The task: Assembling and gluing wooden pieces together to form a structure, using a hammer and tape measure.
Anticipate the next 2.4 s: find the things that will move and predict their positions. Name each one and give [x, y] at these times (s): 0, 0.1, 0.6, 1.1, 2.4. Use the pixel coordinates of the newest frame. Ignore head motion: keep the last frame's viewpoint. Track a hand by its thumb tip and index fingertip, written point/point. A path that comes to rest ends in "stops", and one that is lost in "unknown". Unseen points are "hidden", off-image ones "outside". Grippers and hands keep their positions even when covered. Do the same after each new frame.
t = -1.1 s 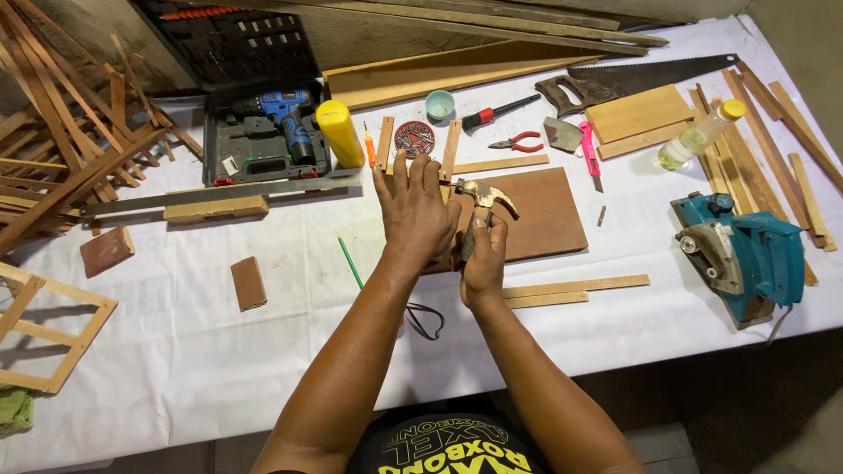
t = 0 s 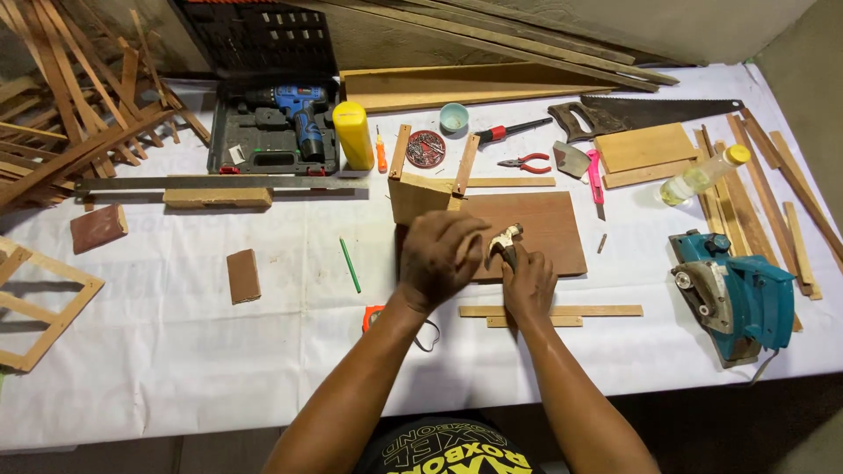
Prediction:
claw hammer: [506, 245] [508, 241] [515, 255] [504, 251] [464, 242]
wooden panel structure with two legs: [427, 198] [427, 198] [427, 198] [418, 214] [412, 215]
left hand: [476, 241]/[481, 225] [507, 267]/[511, 255] [517, 255]/[520, 239] [408, 258]/[384, 233] [418, 225]/[397, 205]
right hand: [505, 266]/[518, 241] [505, 268]/[516, 245] [505, 272]/[518, 251] [496, 262]/[506, 255] [464, 239]/[454, 240]

